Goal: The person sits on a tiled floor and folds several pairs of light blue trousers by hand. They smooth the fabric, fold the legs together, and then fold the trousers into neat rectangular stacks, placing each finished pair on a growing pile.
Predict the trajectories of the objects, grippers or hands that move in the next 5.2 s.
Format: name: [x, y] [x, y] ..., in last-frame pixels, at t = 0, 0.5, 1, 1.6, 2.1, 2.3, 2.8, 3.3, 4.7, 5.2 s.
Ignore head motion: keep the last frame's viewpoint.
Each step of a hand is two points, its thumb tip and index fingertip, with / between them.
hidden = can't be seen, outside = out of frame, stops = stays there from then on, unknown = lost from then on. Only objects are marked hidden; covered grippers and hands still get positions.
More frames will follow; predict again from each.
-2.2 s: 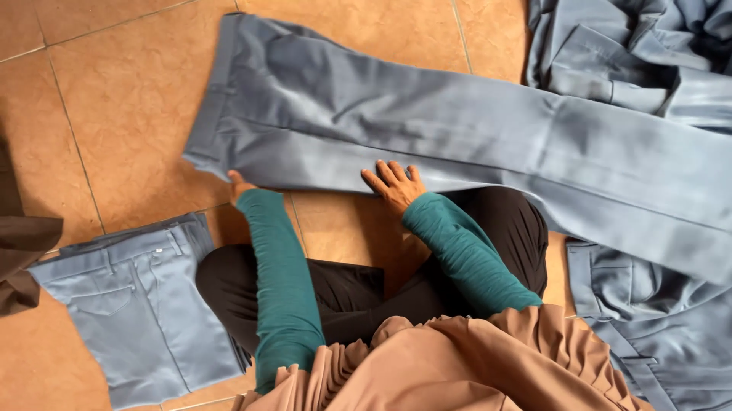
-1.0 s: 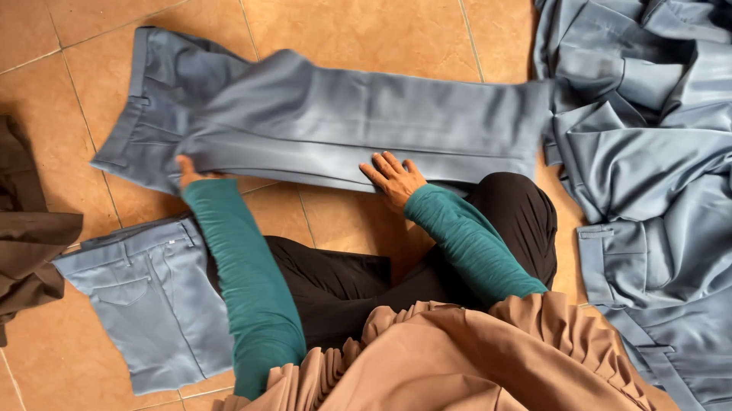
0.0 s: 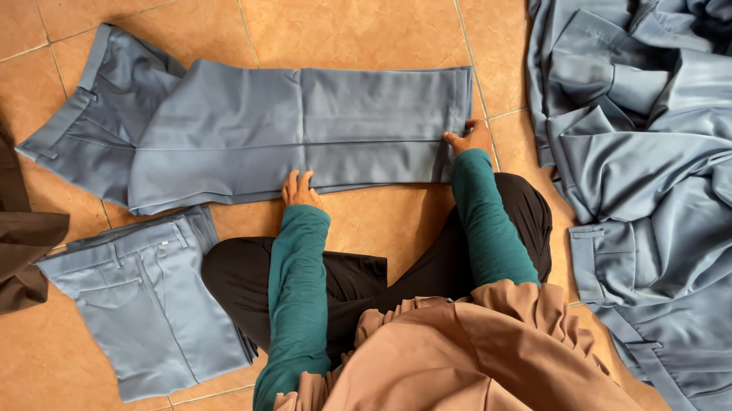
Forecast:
light blue trousers: [269, 131] [270, 130] [266, 130] [271, 134] [272, 134] [270, 136] [281, 146] [351, 155] [294, 148] [312, 152]
left hand: [311, 191]/[310, 174] [312, 190]/[305, 174] [311, 187]/[305, 176] [321, 188]/[319, 188] [328, 194]/[325, 191] [330, 195]/[323, 183] [343, 210]/[325, 168] [401, 225]/[411, 190] [292, 187]/[279, 171] [326, 187]/[321, 167]
right hand: [446, 135]/[467, 125] [445, 144]/[467, 133] [446, 134]/[459, 132] [468, 127]/[481, 131] [464, 133]/[485, 126] [460, 134]/[489, 123] [481, 126]/[478, 114] [536, 142]/[521, 119] [429, 174]/[459, 153] [452, 164]/[461, 143]

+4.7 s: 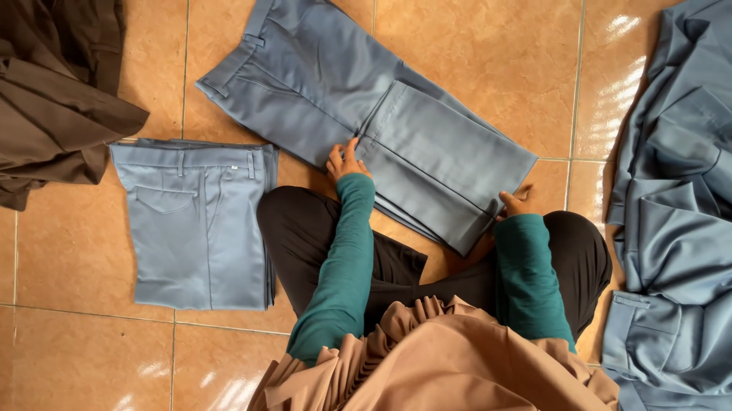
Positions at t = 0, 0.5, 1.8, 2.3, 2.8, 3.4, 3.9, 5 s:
light blue trousers: [377, 126] [397, 134] [445, 140] stops
left hand: [359, 162]/[354, 142] [389, 173]/[393, 152] [429, 205]/[433, 205] [368, 162]/[363, 143] [366, 172]/[350, 161] [365, 159]/[355, 160] [359, 149]/[351, 156] [359, 183]/[344, 149]
right hand: [496, 193]/[531, 183] [536, 188]/[549, 172] [466, 188]/[474, 158] [473, 183]/[477, 153] [466, 227]/[468, 213] [426, 218]/[420, 206] [411, 207]/[416, 186] [382, 190]/[385, 171]

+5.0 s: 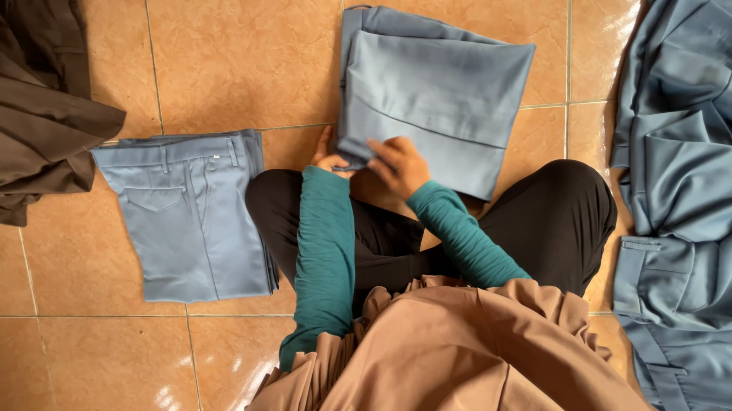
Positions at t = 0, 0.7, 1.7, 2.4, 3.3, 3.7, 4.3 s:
light blue trousers: [432, 103] [424, 104] [339, 56] [428, 83] [426, 91] [424, 87] [428, 94]
left hand: [350, 158]/[330, 125] [340, 140]/[322, 135] [414, 56]/[368, 22] [364, 105]/[370, 113] [469, 211]/[466, 158] [445, 203]/[470, 166] [456, 207]/[483, 183]
right hand: [372, 163]/[372, 142] [487, 115]/[518, 102] [404, 183]/[398, 164] [443, 161]/[454, 143] [490, 101]/[519, 92] [499, 75]/[508, 60] [511, 61]/[530, 61]

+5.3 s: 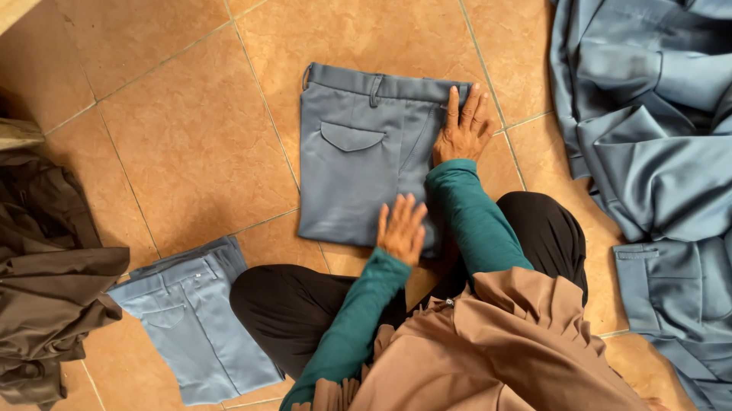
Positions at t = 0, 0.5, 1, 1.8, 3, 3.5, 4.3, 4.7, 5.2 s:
light blue trousers: [377, 158] [381, 156] [381, 156] [396, 156] [171, 303] [183, 348] [184, 339] stops
left hand: [425, 229]/[425, 206] [351, 160]/[332, 139] [428, 166]/[431, 137] [345, 162]/[314, 157] [137, 311]/[129, 316] [154, 359]/[123, 371] [204, 298]/[180, 299] [200, 296]/[178, 296] [234, 251]/[209, 246]
right hand: [453, 123]/[456, 89] [441, 118]/[461, 92] [445, 119]/[464, 93] [453, 149]/[485, 120] [197, 312]/[196, 272] [208, 349]/[222, 303] [215, 295]/[192, 278] [215, 289]/[195, 268] [268, 245]/[262, 215]

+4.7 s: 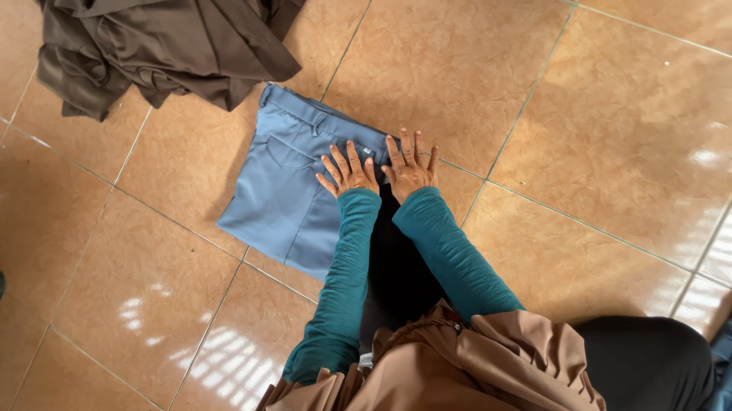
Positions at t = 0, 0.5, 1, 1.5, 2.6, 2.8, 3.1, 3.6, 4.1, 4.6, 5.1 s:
light blue trousers with red label: hidden hidden outside outside outside outside [661, 214] [653, 230] [695, 223] [657, 206] [653, 195]
left hand: [369, 160]/[349, 143] [443, 156]/[423, 132] [719, 330]/outside [676, 362]/[678, 341] outside/[689, 262] [656, 208]/[629, 208] [485, 166]/[484, 164] [481, 224]/[509, 194] [487, 203]/[485, 201] [473, 169]/[470, 151] [508, 159]/[503, 132]
right hand: [384, 166]/[388, 137] [460, 176]/[479, 150] outside outside outside outside [671, 207]/[699, 179] [701, 307]/[729, 298] outside [634, 177]/[644, 163] [618, 166]/[620, 154]

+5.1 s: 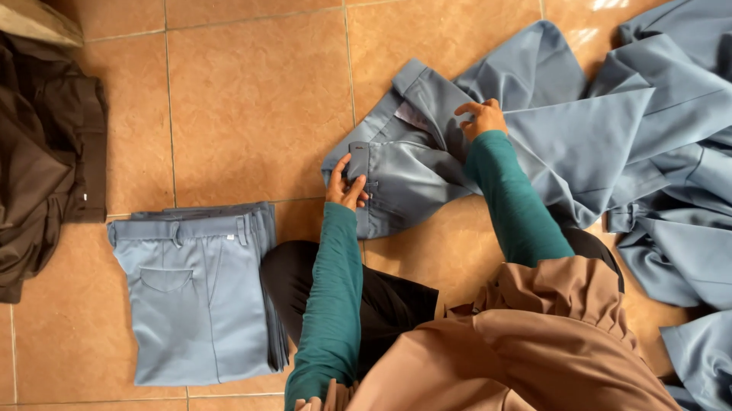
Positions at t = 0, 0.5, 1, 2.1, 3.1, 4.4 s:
light blue trousers with red label: [498, 137] [485, 145] [463, 142] [464, 138] [459, 124] [409, 140]
left hand: [363, 176]/[345, 155] [349, 198]/[337, 181] [299, 205]/[290, 205] [288, 191]/[305, 209] [300, 152]/[311, 151] [242, 162]/[202, 172]
right hand: [462, 124]/[456, 113] [474, 127]/[465, 118] [376, 207]/[369, 202] [408, 195]/[412, 199] [448, 145]/[453, 145] [519, 163]/[509, 155]

